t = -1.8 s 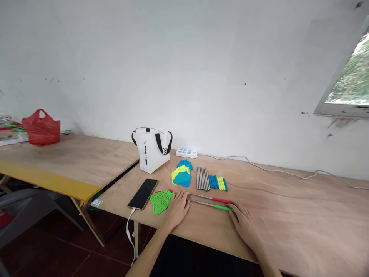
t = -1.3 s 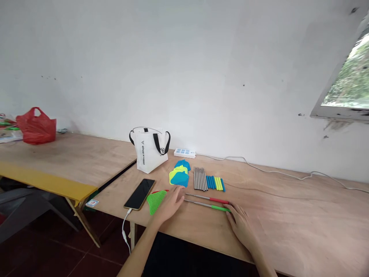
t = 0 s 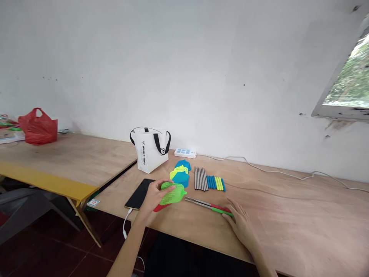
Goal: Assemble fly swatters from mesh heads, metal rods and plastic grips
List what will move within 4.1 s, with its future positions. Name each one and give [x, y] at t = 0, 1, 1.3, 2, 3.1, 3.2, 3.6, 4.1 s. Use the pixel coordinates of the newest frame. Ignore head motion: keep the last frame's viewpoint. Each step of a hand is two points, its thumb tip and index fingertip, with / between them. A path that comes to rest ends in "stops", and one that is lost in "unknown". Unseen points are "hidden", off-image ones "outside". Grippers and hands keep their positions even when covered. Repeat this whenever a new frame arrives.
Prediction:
green mesh swatter head: [174, 193] [179, 194] [177, 192] [177, 193] [192, 204] [193, 205] [193, 204] [179, 198]
metal rod with green grip: [210, 207] [215, 199] [217, 198] [214, 200] [234, 216] [235, 216] [234, 214] [213, 208]
left hand: [175, 187]/[172, 185] [176, 183]/[176, 184] [174, 181]/[175, 183] [176, 183]/[176, 184] [191, 191]/[188, 197] [191, 191]/[188, 197] [192, 193]/[189, 197] [181, 190]/[177, 189]
right hand: [224, 213]/[222, 209] [234, 207]/[230, 207] [234, 206]/[232, 207] [232, 207]/[230, 207] [219, 214]/[216, 210] [216, 213]/[213, 211] [214, 210]/[211, 212] [214, 208]/[211, 202]

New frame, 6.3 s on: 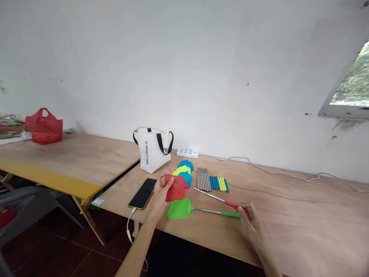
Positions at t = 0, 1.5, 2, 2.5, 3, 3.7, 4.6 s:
red mesh swatter head: [176, 188] [181, 193] [197, 204] [198, 205] [179, 193] [185, 193] [185, 194]
metal rod with red grip: [222, 201] [219, 209] [235, 225] [236, 224] [215, 203] stops
left hand: [174, 178]/[170, 176] [183, 185]/[181, 185] [197, 194]/[194, 199] [199, 196]/[196, 200] [181, 183]/[180, 187] [184, 192]/[179, 180] [180, 194]/[182, 192]
right hand: [240, 207]/[238, 210] [226, 214]/[223, 211] [218, 217]/[213, 214] [219, 216]/[214, 219] [230, 210]/[230, 208] [238, 210]/[234, 207] [237, 209]/[232, 208]

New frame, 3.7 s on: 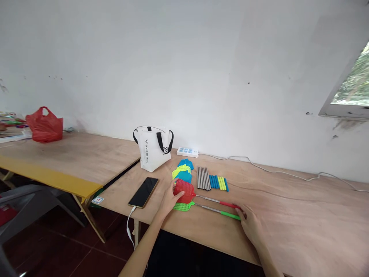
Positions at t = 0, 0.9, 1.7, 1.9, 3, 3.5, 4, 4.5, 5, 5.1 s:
left hand: [184, 191]/[179, 179] [180, 193]/[182, 191] stops

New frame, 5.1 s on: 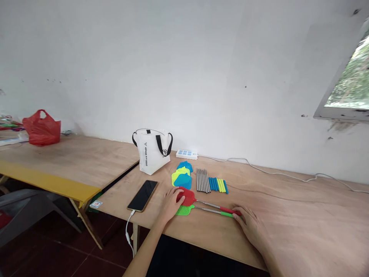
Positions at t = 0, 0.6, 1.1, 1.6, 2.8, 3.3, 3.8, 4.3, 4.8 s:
red mesh swatter head: [186, 197] [188, 192] [182, 199] [180, 203] [164, 198] [170, 204] [176, 209] [176, 207] [162, 198]
metal rod with red grip: [219, 208] [222, 207] [225, 216] [229, 218] [234, 212] [229, 215] [223, 221] [228, 218] [238, 212]
left hand: [183, 197]/[184, 193] [192, 203]/[193, 185] [203, 207]/[207, 206] [206, 210]/[205, 214] [193, 201]/[189, 210] [201, 208]/[198, 216] [208, 218]/[204, 222] [205, 215]/[200, 220] [191, 204]/[185, 212]
right hand: [235, 214]/[232, 213] [229, 211]/[228, 212] [224, 217]/[221, 219] [223, 216]/[221, 220] [248, 214]/[248, 220] [230, 215]/[227, 218] [216, 219]/[213, 222] [223, 218]/[224, 222] [260, 218]/[256, 215]

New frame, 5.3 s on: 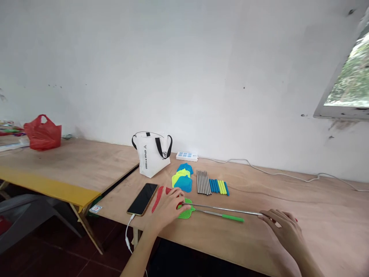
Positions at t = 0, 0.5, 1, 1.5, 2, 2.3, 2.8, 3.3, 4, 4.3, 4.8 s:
green mesh swatter head: [184, 210] [184, 210] [184, 210] [184, 210] [184, 210] [174, 213] [174, 207] [165, 200] [172, 203] [179, 211] [180, 212]
red mesh swatter head: [161, 198] [165, 195] [177, 209] [177, 208] [179, 201] [182, 198] stops
metal rod with green grip: [219, 215] [219, 215] [219, 215] [219, 215] [219, 215] [220, 216] [222, 216] [224, 213] [228, 216] [226, 222] [225, 223]
metal rod with red grip: [240, 212] [237, 214] [228, 225] [225, 226] [218, 210] stops
left hand: [192, 205]/[184, 208] [192, 202]/[192, 206] [208, 218]/[206, 225] [208, 221]/[204, 226] [200, 212]/[201, 212] [200, 210]/[198, 212] [203, 215]/[196, 218] [195, 207]/[191, 211] [204, 210]/[201, 217] [211, 220]/[206, 225] [209, 221]/[205, 224]
right hand: [262, 218]/[260, 215] [247, 218]/[247, 223] [219, 221]/[216, 227] [217, 225]/[213, 224] [228, 216]/[220, 210] [223, 218]/[221, 214] [226, 217]/[222, 217] [236, 218]/[229, 216] [238, 217]/[236, 224] [222, 221]/[218, 223] [220, 222]/[218, 223]

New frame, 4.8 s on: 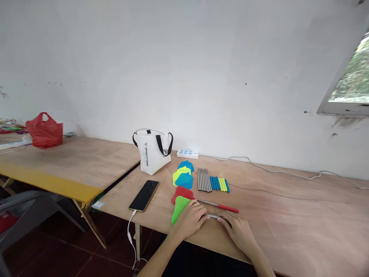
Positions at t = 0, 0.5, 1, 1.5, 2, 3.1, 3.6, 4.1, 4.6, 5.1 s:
green mesh swatter head: [180, 208] [180, 208] [164, 194] [162, 193] [179, 200] [158, 192] [178, 206] [178, 207] [176, 194] [176, 204]
metal rod with green grip: [225, 219] [226, 221] [232, 214] [234, 213] [223, 223] [232, 215] [226, 224] [225, 224] [213, 209] [217, 210]
left hand: [209, 217]/[205, 220] [211, 218]/[206, 221] [193, 202]/[189, 207] [190, 198]/[187, 205] [211, 215]/[206, 218] [189, 198]/[186, 206] [211, 219]/[206, 221] [209, 219]/[205, 220] [197, 204]/[200, 200] [201, 207]/[201, 208]
right hand: [220, 218]/[218, 219] [218, 220]/[220, 219] [247, 216]/[247, 223] [250, 217]/[253, 227] [216, 219]/[218, 228] [242, 218]/[245, 228] [218, 221]/[220, 227] [217, 220]/[219, 225] [222, 215]/[221, 209] [235, 216]/[228, 211]

